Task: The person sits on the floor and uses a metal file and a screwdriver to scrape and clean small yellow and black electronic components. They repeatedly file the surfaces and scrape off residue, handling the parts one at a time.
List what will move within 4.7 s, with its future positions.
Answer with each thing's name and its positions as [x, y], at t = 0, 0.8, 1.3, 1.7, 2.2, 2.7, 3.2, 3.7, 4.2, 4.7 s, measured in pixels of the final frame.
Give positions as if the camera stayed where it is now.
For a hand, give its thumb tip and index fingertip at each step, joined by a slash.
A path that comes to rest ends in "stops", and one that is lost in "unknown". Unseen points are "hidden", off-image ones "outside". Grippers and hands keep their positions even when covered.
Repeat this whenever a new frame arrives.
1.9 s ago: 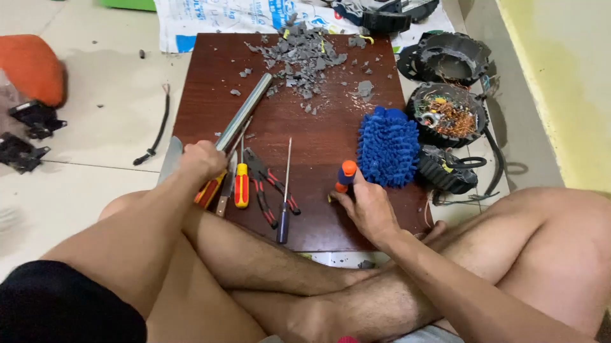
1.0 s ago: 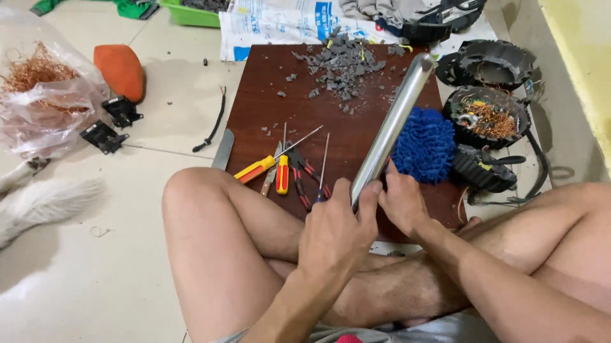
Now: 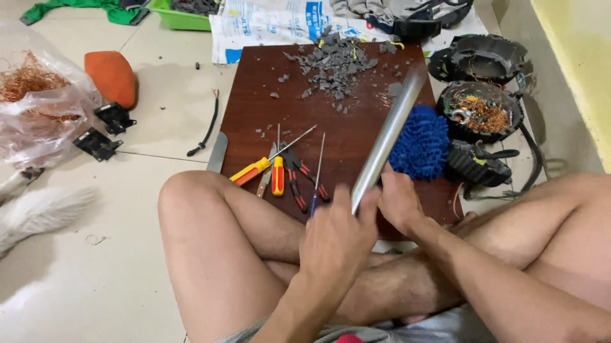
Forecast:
silver metal tube: [382, 155] [349, 148] [340, 141] [330, 134] [338, 164] [342, 125] [318, 170] [339, 169] [362, 189] [362, 189]
orange and blue screwdriver: [382, 164] [383, 161] [376, 165] [369, 161] [375, 166] [373, 164] [400, 168] [379, 191] [371, 193] [361, 193]
left hand: [373, 196]/[351, 209] [361, 183]/[342, 205] [361, 180]/[341, 201] [353, 172]/[338, 197] [358, 193]/[339, 212] [360, 170]/[340, 190] [328, 185]/[312, 197] [339, 177]/[328, 173] [377, 207]/[368, 192] [361, 194]/[361, 196]
right hand: [379, 190]/[375, 169] [370, 176]/[379, 174] [365, 175]/[373, 162] [364, 180]/[370, 169] [368, 182]/[372, 174] [368, 180]/[374, 177] [385, 182]/[389, 174] [388, 197]/[377, 177] [379, 196]/[371, 180] [382, 177]/[383, 177]

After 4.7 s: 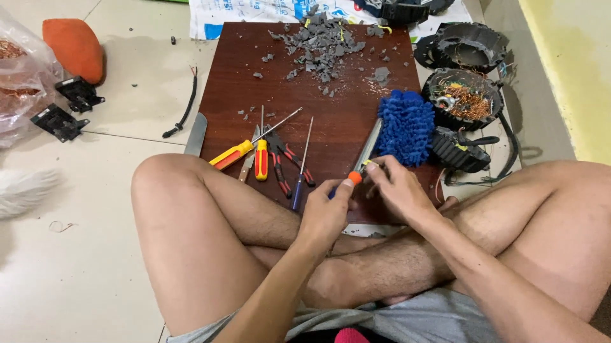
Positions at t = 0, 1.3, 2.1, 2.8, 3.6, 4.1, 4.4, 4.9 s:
silver metal tube: [355, 176] [355, 176] [355, 176] [353, 183] [378, 163] stops
orange and blue screwdriver: [347, 183] [323, 187] [330, 174] [317, 172] [330, 179] [324, 180] [321, 180] [329, 190]
small yellow and black component: [368, 166] [371, 169] [357, 180] [339, 179] [341, 186] [343, 189] [349, 186] [350, 187]
left hand: [347, 183]/[347, 186] [318, 175]/[316, 194] [353, 180]/[347, 177] [329, 179]/[328, 177] [334, 192]/[331, 181] [332, 188]/[324, 179] [325, 187]/[320, 187] [325, 185]/[329, 187]
right hand: [368, 167]/[368, 167] [378, 160]/[369, 173] [359, 171]/[350, 174] [354, 179]/[360, 162] [372, 156]/[377, 135] [343, 196]/[342, 177] [352, 196]/[349, 178] [352, 194]/[348, 183]

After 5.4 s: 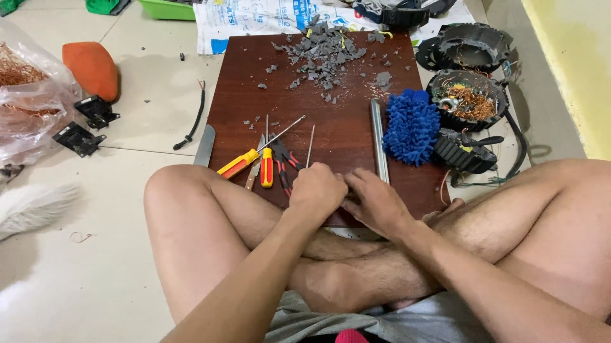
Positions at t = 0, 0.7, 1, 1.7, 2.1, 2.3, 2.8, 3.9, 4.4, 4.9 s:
silver metal tube: [382, 163] [370, 159] [329, 164] [314, 209] [314, 205] [315, 206] [314, 205] [315, 204] [315, 203] [320, 188]
orange and blue screwdriver: [370, 171] [431, 138] [392, 146] [374, 160] [361, 193] [343, 201] [352, 187] [380, 150] [380, 154] [365, 160]
left hand: [336, 179]/[326, 183] [375, 178]/[368, 186] [336, 174]/[336, 197] [320, 222]/[316, 240] [320, 220]/[312, 231] [324, 221]/[311, 232] [320, 220]/[310, 232] [324, 221]/[314, 233] [323, 221]/[308, 230] [323, 208]/[311, 217]
right hand: [343, 206]/[343, 184] [403, 150]/[408, 154] [368, 168]/[373, 164] [357, 181]/[362, 177] [355, 194]/[356, 179] [357, 203]/[350, 185] [366, 194]/[367, 179] [364, 169]/[371, 158] [367, 171]/[375, 162] [355, 180]/[364, 167]

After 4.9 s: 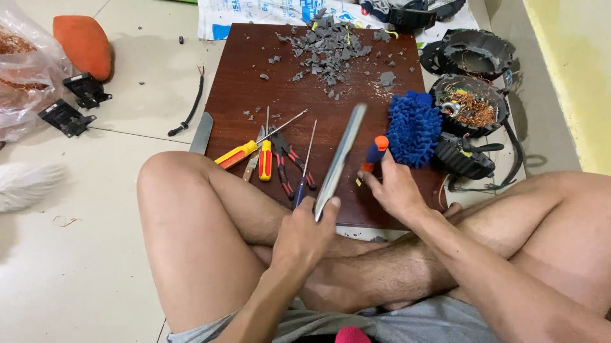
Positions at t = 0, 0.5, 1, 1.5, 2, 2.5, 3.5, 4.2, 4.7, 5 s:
silver metal tube: [330, 181] [387, 125] [374, 143] [378, 153] [397, 98] [376, 136] [388, 140] [393, 132] [372, 158] [378, 136]
left hand: [333, 201]/[319, 210] [369, 170]/[342, 182] [360, 182]/[333, 191] [365, 191]/[341, 204] [381, 149]/[354, 166] [362, 181]/[338, 192] [374, 181]/[346, 191] [377, 173]/[351, 183] [364, 192]/[341, 204] [364, 185]/[340, 197]
right hand: [362, 176]/[372, 164] [370, 178]/[372, 149] [368, 183]/[374, 150] [363, 179]/[371, 162] [363, 179]/[367, 159] [362, 178]/[368, 155] [367, 180]/[372, 168] [365, 171]/[361, 169] [362, 180]/[370, 165] [367, 183]/[372, 153]

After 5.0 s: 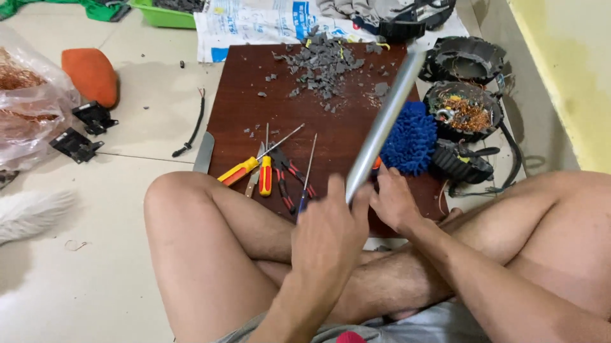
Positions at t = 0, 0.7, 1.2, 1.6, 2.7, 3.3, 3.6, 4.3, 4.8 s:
silver metal tube: [375, 143] [370, 148] [345, 172] [337, 165] [342, 162] stops
orange and blue screwdriver: [375, 169] [385, 165] [405, 154] [416, 167] [411, 173] stops
small yellow and black component: hidden hidden [372, 176] [377, 170] [357, 203] [357, 207] [346, 201] [346, 201] [346, 206]
strip of yellow tape: hidden hidden hidden hidden hidden hidden [361, 202] [363, 200] [368, 218]
left hand: [365, 192]/[342, 204] [363, 191]/[344, 205] [342, 202]/[327, 216] [337, 179]/[324, 182] [361, 207]/[351, 194] [358, 205]/[352, 201] [343, 190]/[347, 196] [343, 193]/[348, 190] [350, 190]/[346, 195]
right hand: [371, 188]/[374, 159] [372, 182]/[378, 180] [396, 157]/[390, 164] [402, 177]/[415, 184] [369, 206]/[360, 189] [362, 203]/[356, 212] [362, 198]/[366, 205] [368, 194]/[369, 195] [351, 208]/[357, 214]

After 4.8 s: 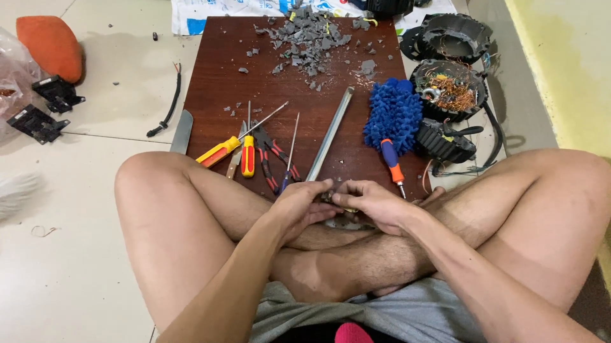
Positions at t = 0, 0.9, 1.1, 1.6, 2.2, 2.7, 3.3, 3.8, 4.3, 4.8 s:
small yellow and black component: [327, 197] [319, 184] [320, 183] [318, 187] [340, 188] [332, 186] [337, 187] [352, 174] [350, 178] [354, 172]
strip of yellow tape: [349, 209] [357, 173] [353, 163] [308, 83] stops
left hand: [331, 181]/[327, 185] [312, 171]/[321, 182] [312, 168]/[325, 183] [315, 167]/[317, 184] [337, 182]/[332, 192] [335, 190]/[333, 184] [332, 197]/[332, 181] [332, 189]/[330, 186] [332, 192]/[331, 189] [319, 171]/[308, 164]
right hand: [332, 199]/[338, 205] [357, 168]/[360, 172] [358, 165]/[356, 166] [323, 195]/[318, 172] [338, 195]/[342, 187] [339, 200]/[337, 186] [338, 201]/[336, 183] [355, 183]/[355, 169] [384, 165]/[401, 151] [355, 176]/[356, 170]

